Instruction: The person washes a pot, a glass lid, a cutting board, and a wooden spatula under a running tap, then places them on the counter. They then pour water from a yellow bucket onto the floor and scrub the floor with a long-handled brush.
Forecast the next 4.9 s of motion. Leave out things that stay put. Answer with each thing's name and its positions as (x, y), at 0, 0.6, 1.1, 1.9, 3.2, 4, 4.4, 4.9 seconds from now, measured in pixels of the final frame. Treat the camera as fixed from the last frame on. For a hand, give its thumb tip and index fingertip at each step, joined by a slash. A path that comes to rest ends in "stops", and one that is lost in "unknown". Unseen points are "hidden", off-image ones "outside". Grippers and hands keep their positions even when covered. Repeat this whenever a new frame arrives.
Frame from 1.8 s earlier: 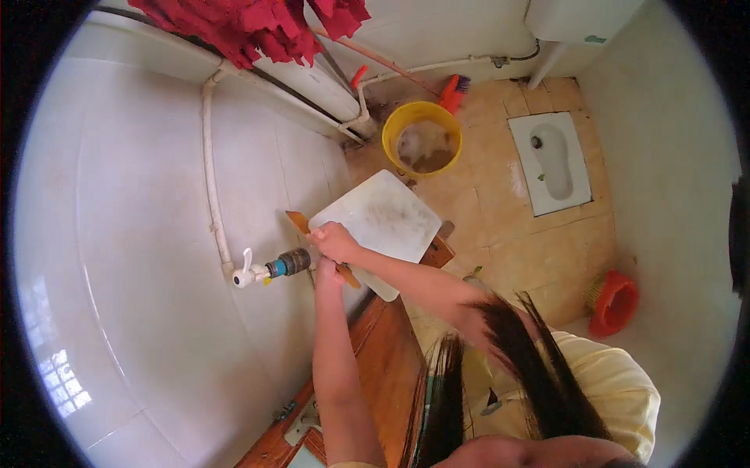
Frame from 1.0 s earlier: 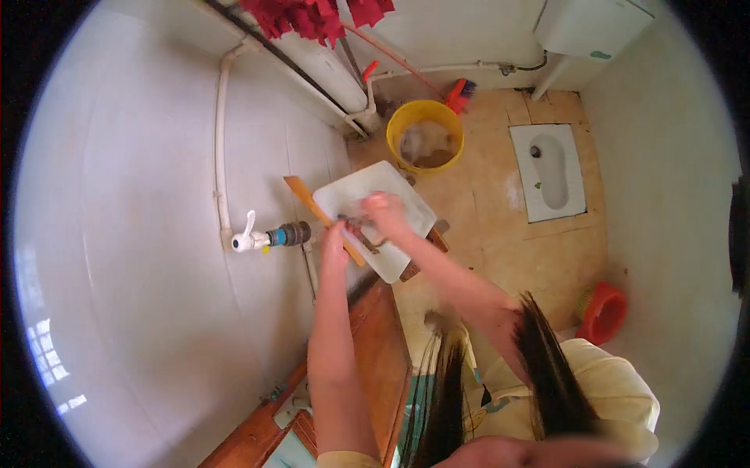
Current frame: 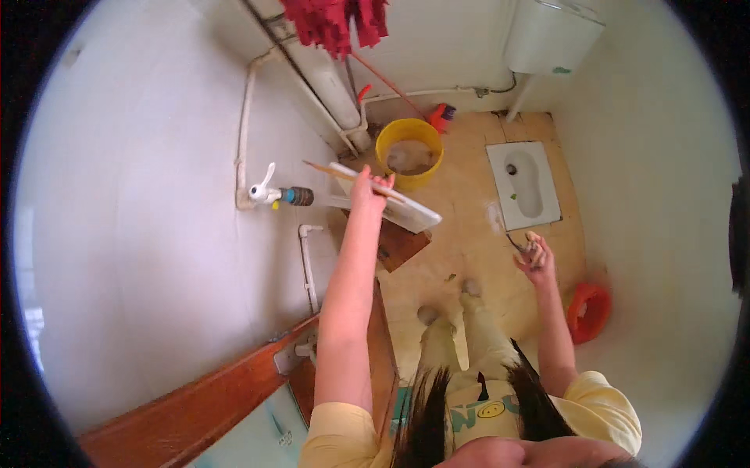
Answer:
white cutting board: (393, 201) (399, 210) (449, 347) (429, 333) (419, 352) (449, 373) (465, 371) (468, 381)
wooden spatula: (353, 180) (372, 199) (429, 347) (417, 346) (406, 376) (449, 407) (460, 412) (474, 418)
orange cloth with dark trim: (527, 250) (440, 170) (320, 219) hidden (421, 364) (462, 392) (473, 393) (483, 399)
small wooden stool: (396, 243) (396, 243) (396, 243) (396, 243) (427, 252) (426, 303) stops
yellow bucket: (409, 151) (409, 151) (409, 151) (409, 151) (409, 151) (409, 151) (412, 157) (408, 200)
left hand: (365, 167)/(367, 176) (391, 191)/(392, 200) (450, 337)/(453, 342) (437, 335)/(433, 339) (419, 362)/(415, 365) (461, 392)/(456, 396) (472, 393)/(469, 396) (484, 400)/(480, 403)
right hand: (542, 238)/(532, 237) (433, 162)/(429, 160) (308, 208)/(308, 215) (346, 208)/(358, 221) (456, 262)/(458, 255) (432, 173)/(435, 173) (428, 170)/(425, 170) (422, 220)/(421, 222)

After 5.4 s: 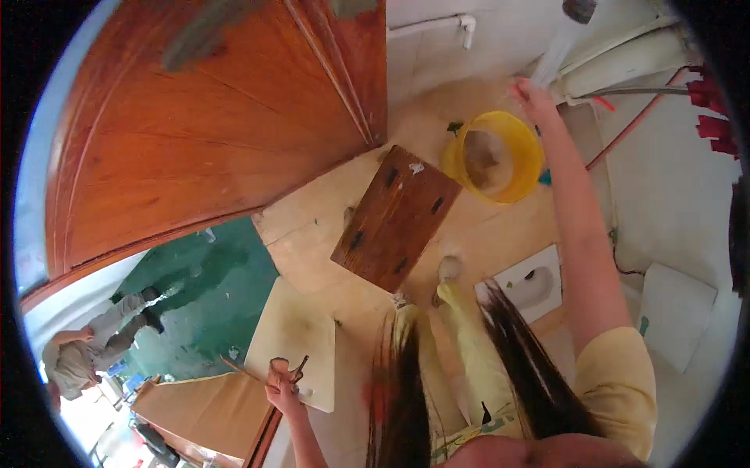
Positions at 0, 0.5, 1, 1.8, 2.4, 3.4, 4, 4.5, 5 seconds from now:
white cutting board: (295, 343) (292, 353) (293, 350) (293, 366) (249, 369) (215, 389) (182, 400) outside outside
wooden spatula: (255, 377) (253, 379) (264, 378) (284, 394) (270, 414) (208, 420) (166, 433) outside outside
orange cloth with dark trim: (286, 372) (280, 374) (286, 369) (300, 390) (275, 405) (204, 405) (150, 394) (116, 326) (131, 288)
small wooden stool: (396, 219) (396, 219) (396, 219) (370, 228) (248, 310) (174, 283) stops
left hand: (285, 375)/(278, 370) (278, 375)/(273, 376) (285, 370)/(280, 372) (301, 392)/(298, 392) (267, 420)/(273, 403) (203, 407)/(207, 408) (160, 427)/(163, 425) outside outside
right hand: (523, 78)/(517, 81) outside outside (396, 211)/(405, 207) (240, 284)/(253, 274) (199, 356)/(204, 351) (139, 388)/(141, 387) (109, 331)/(115, 330) (131, 298)/(130, 292)

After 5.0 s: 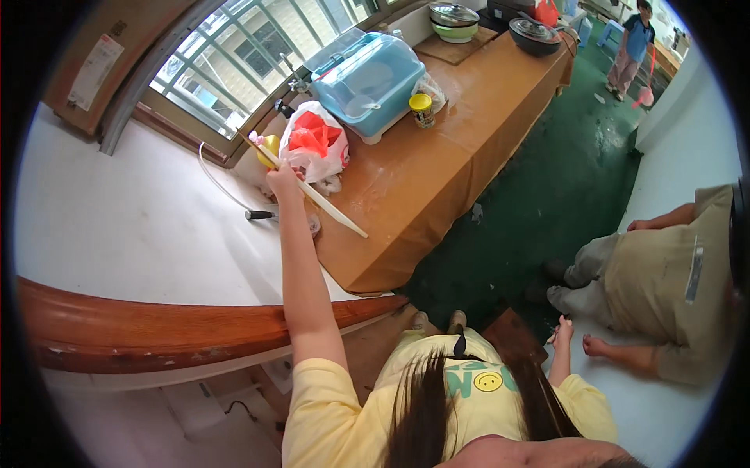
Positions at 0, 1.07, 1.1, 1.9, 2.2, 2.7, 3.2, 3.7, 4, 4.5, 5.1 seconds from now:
white cutting board: (322, 202) (299, 220) (299, 220) (299, 220) (299, 220) (299, 220) (299, 220) (299, 220) (299, 220) hidden hidden
wooden spatula: (265, 156) (245, 186) (246, 188) (401, 111) (408, 100) (361, 86) hidden hidden hidden hidden hidden
orange cloth with dark trim: (558, 332) (537, 338) (537, 340) (533, 360) (526, 380) (520, 349) (509, 308) (491, 255) (438, 297) (372, 353) (289, 394)
left hand: (287, 157)/(290, 163) (247, 191)/(241, 195) (249, 186)/(243, 192) (395, 116)/(393, 105) (402, 105)/(403, 98) (363, 87)/(360, 88) (382, 93)/(373, 87) (494, 268)/(510, 233) (444, 293)/(444, 286) (352, 378)/(353, 372) (275, 428)/(272, 424)
right hand: (562, 316)/(562, 324) (533, 324)/(537, 330) (533, 325)/(537, 331) (534, 340)/(536, 345) (526, 355)/(527, 361) (513, 328)/(519, 333) (520, 345)/(523, 346) (502, 278)/(503, 275) (468, 273)/(474, 269) (334, 383)/(343, 373) (246, 419)/(250, 422)

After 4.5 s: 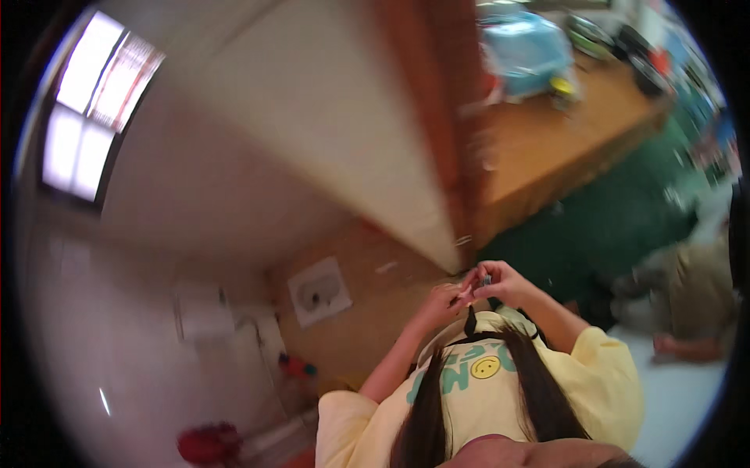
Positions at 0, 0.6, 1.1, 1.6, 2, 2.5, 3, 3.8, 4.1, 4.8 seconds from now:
orange cloth with dark trim: (471, 289) (351, 314) (279, 368) outside outside outside outside outside hidden hidden
left hand: (466, 301)/(466, 297) (315, 349)/(312, 345) (306, 419)/(304, 419) (308, 423)/(304, 429) (322, 440)/(324, 446) (328, 453)/(331, 459) (345, 465)/outside outside outside outside
right hand: (475, 292)/(487, 283) (293, 328)/(296, 333) (239, 409)/(241, 407) outside outside outside outside (270, 428)/(268, 426) (261, 416)/(259, 420) (234, 358)/(234, 357)

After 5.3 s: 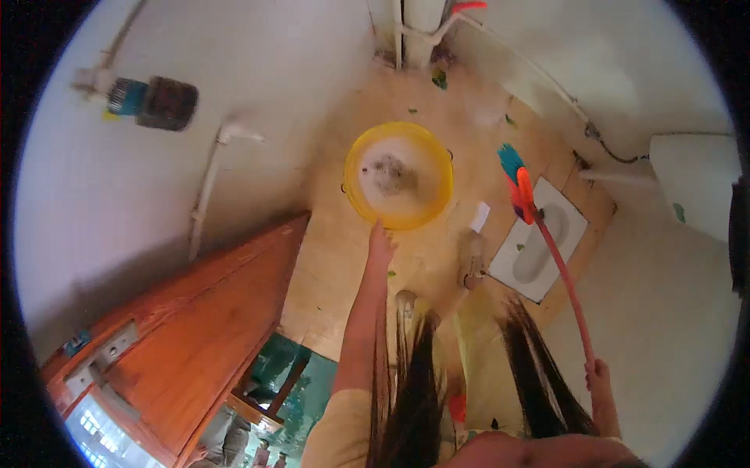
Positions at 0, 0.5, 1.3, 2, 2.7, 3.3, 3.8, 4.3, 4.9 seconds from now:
yellow bucket: (397, 175) (385, 192) (339, 381) (337, 361) (361, 308) (367, 293) (353, 290) (326, 309) (330, 325)
long-handled red brush: (518, 185) (495, 208) (299, 352) (376, 270) (416, 140) (456, 79) (463, 69) (517, 156) (340, 190)
left hand: (383, 219)/(383, 221) (382, 220)/(372, 224) (345, 398)/(349, 399) (336, 362)/(332, 369) (361, 300)/(349, 307) (386, 274)/(360, 281) (392, 262)/(363, 263) (374, 274)/(343, 278) (329, 312)/(319, 320)
right hand: (587, 363)/(588, 370) (585, 355)/(586, 350) (412, 325)/(401, 316) (532, 291)/(511, 280) (557, 199)/(546, 178) (568, 159)/(561, 143) (587, 152)/(578, 134) (629, 251)/(626, 237) (479, 244)/(463, 226)

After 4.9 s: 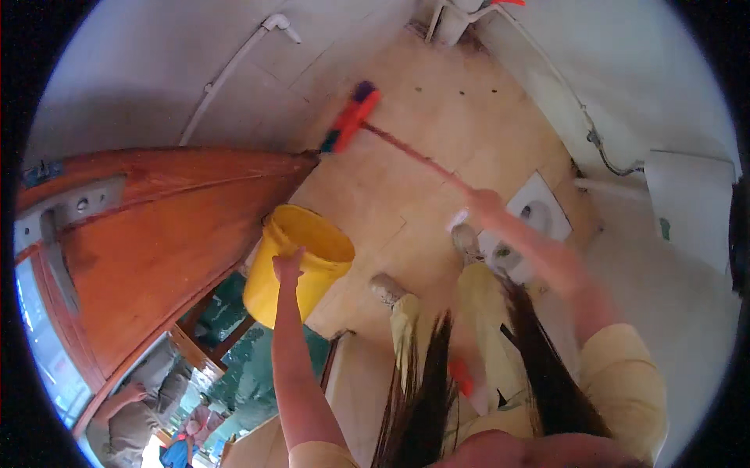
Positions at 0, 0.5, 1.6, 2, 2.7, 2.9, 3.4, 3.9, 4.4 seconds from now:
yellow bucket: (296, 264) (326, 226) (328, 104) (334, 98) (334, 98) (334, 98) (334, 98) (334, 98) (345, 87)
long-handled red brush: (350, 118) (349, 90) (508, 145) (574, 197) (590, 232) (619, 209) (565, 221) (552, 148) (504, 162)
left hand: (300, 250)/(286, 258) (283, 225)/(283, 234) (316, 135)/(322, 135) (337, 134)/(338, 138) (625, 167)/(628, 146) (642, 167)/(642, 144) unknown
right hand: (469, 204)/(458, 183) (460, 185)/(456, 179) (550, 290)/(554, 266) (571, 306)/(572, 305) (531, 337)/(537, 323) (570, 292)/(576, 282) (560, 301)/(567, 289) (538, 310)/(537, 304) (473, 382)/(475, 380)

